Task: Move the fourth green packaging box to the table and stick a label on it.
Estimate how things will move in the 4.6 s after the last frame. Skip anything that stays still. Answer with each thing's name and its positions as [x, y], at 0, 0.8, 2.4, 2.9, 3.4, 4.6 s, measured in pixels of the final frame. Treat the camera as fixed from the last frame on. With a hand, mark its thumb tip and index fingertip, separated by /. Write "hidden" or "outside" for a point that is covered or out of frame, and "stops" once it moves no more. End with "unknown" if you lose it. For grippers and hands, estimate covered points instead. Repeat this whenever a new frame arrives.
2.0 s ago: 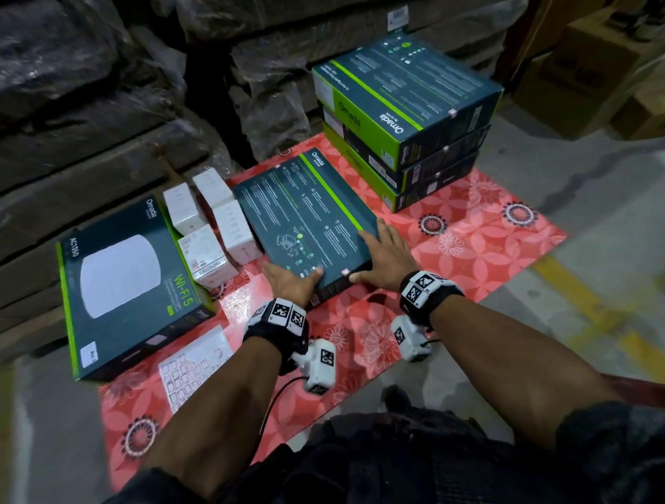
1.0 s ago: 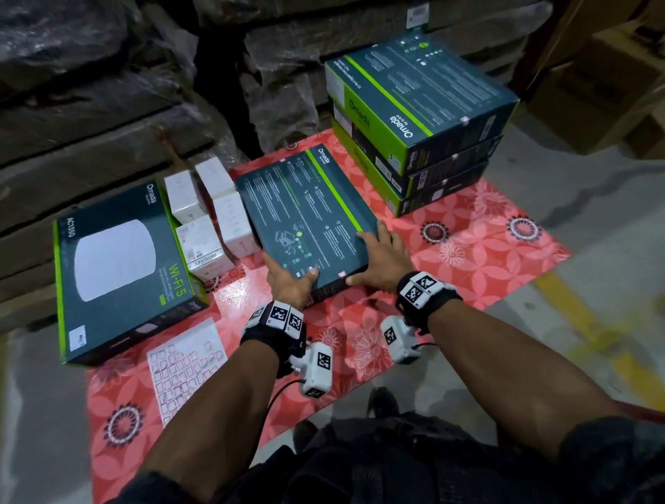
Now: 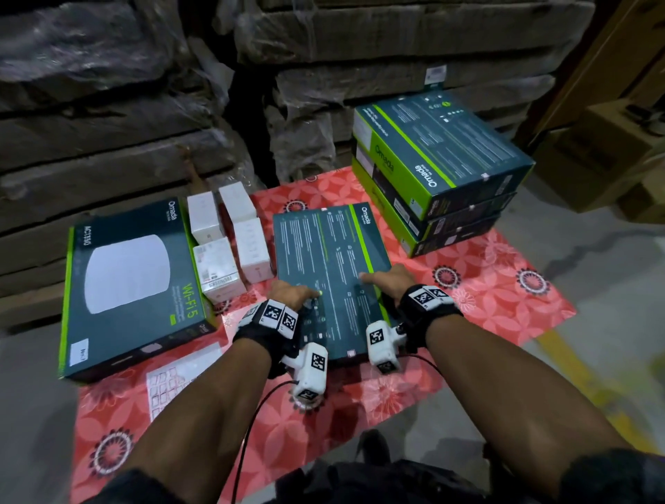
green Omada packaging box: [332, 275] [333, 282] [444, 109] [447, 102] [451, 110] [471, 104]
left hand: [319, 293]/[305, 298] [314, 291]/[289, 297] [428, 111]/[398, 117] [419, 116]/[416, 122] [424, 126]/[417, 129] [451, 140]/[451, 148]
right hand: [355, 276]/[384, 276] [351, 282]/[374, 279] [477, 99]/[491, 105] [470, 99]/[487, 101] [487, 88]/[488, 94] [520, 128]/[531, 126]

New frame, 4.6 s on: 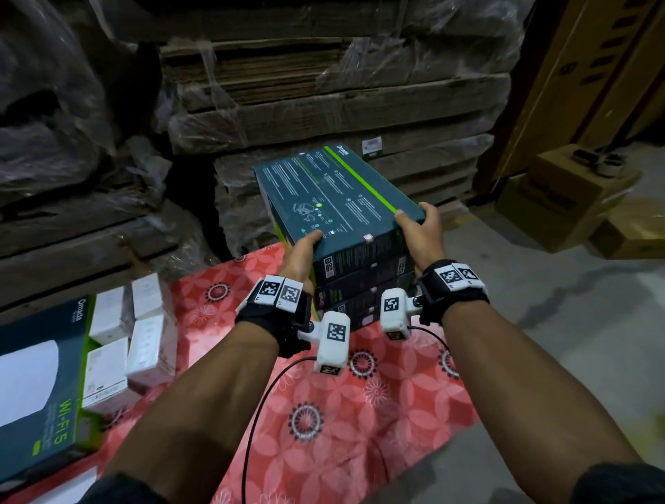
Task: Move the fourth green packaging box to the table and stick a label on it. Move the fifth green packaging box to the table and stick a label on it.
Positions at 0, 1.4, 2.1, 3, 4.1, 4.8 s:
green Omada packaging box: [335, 200] [319, 212] stops
green Omada packaging box: [36, 390] [36, 390] [25, 403] [19, 420] [28, 322] [210, 303]
left hand: [323, 233]/[331, 238] outside outside outside outside [109, 321]/[108, 318]
right hand: [398, 214]/[415, 207] [64, 399]/[87, 383] [37, 449]/[62, 435] outside/[4, 405] outside/[27, 295] [201, 321]/[229, 287]

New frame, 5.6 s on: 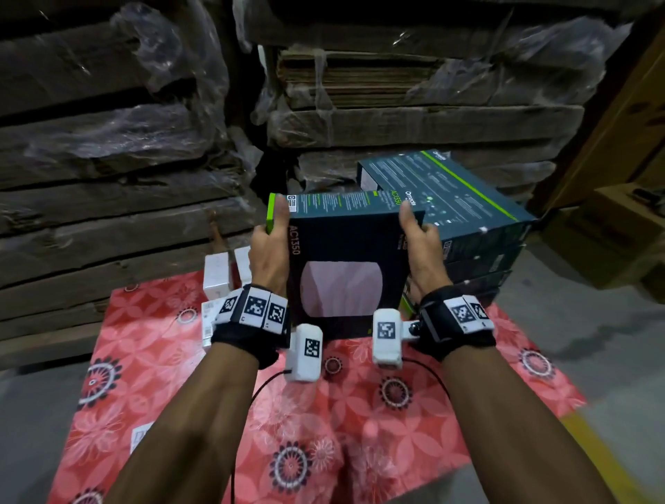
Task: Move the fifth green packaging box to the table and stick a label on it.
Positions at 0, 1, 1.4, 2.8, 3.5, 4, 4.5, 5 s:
green Omada packaging box: [345, 265] [333, 272] [333, 288] [330, 274] [330, 301] [333, 304] stops
white sheet of labels: [141, 436] [141, 436] [141, 436] [141, 436] [141, 436] [141, 436] [141, 436] [164, 480]
left hand: [281, 189]/[292, 224] [299, 281]/[277, 275] [312, 327]/[286, 310] [308, 285]/[285, 276] [325, 360]/[301, 334] [315, 371]/[297, 345] [170, 428]/[172, 404] [148, 453]/[138, 422]
right hand: [397, 199]/[397, 220] [379, 288]/[391, 273] [372, 308]/[391, 304] [358, 279]/[381, 268] [362, 352]/[378, 327] [359, 354]/[368, 331] [228, 391]/[221, 384] [166, 425]/[168, 412]

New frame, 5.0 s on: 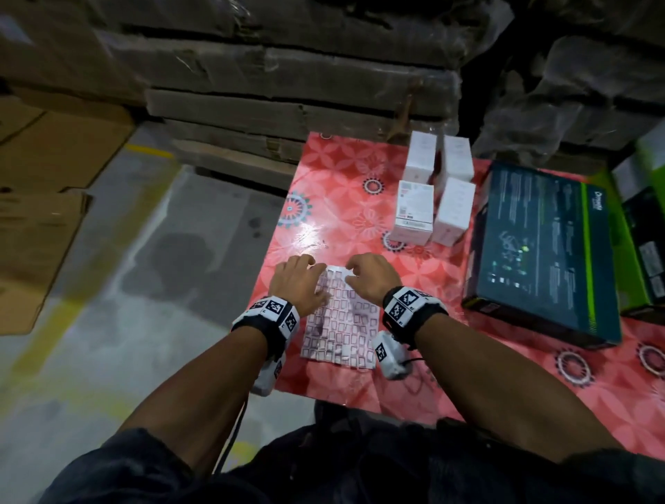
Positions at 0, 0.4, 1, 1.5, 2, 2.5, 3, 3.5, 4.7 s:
white sheet of labels: [342, 318] [334, 319] [336, 313] [316, 295] [315, 286] stops
small white label: hidden hidden hidden [370, 243] [518, 263] hidden hidden hidden hidden
left hand: [328, 290]/[323, 262] [330, 295]/[324, 277] [328, 294]/[322, 274] [301, 266]/[299, 244] [447, 266]/[447, 247] [511, 313]/[516, 281] [520, 303]/[520, 282] stops
right hand: [347, 276]/[347, 266] [336, 272]/[337, 268] [346, 261]/[346, 270] [369, 243]/[366, 249] [516, 260]/[512, 269] [564, 319]/[562, 319] [574, 314]/[575, 307] [556, 317]/[551, 311] [552, 318]/[548, 320]

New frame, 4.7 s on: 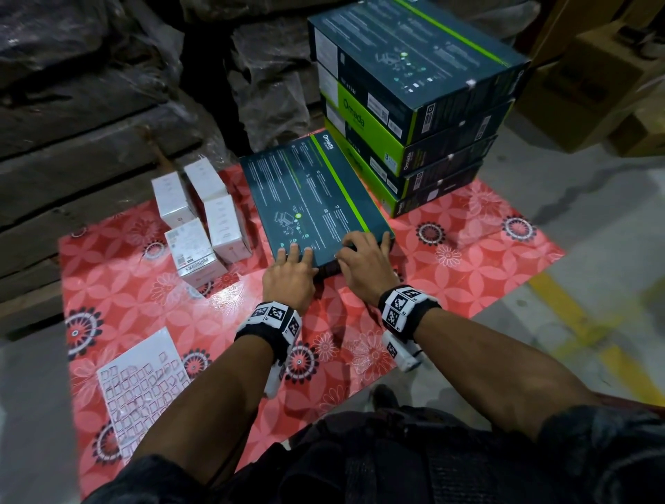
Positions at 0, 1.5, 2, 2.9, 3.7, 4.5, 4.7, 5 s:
left hand: [316, 268]/[306, 251] [316, 268]/[306, 253] [316, 267]/[307, 255] [315, 269]/[308, 256] [320, 270]/[321, 266] [318, 270]/[322, 261] [319, 267]/[309, 248] [319, 266]/[308, 247]
right hand: [342, 260]/[342, 264] [336, 254]/[341, 264] [336, 250]/[339, 260] [342, 245]/[352, 265] [341, 251]/[349, 231] [339, 261]/[350, 237] stops

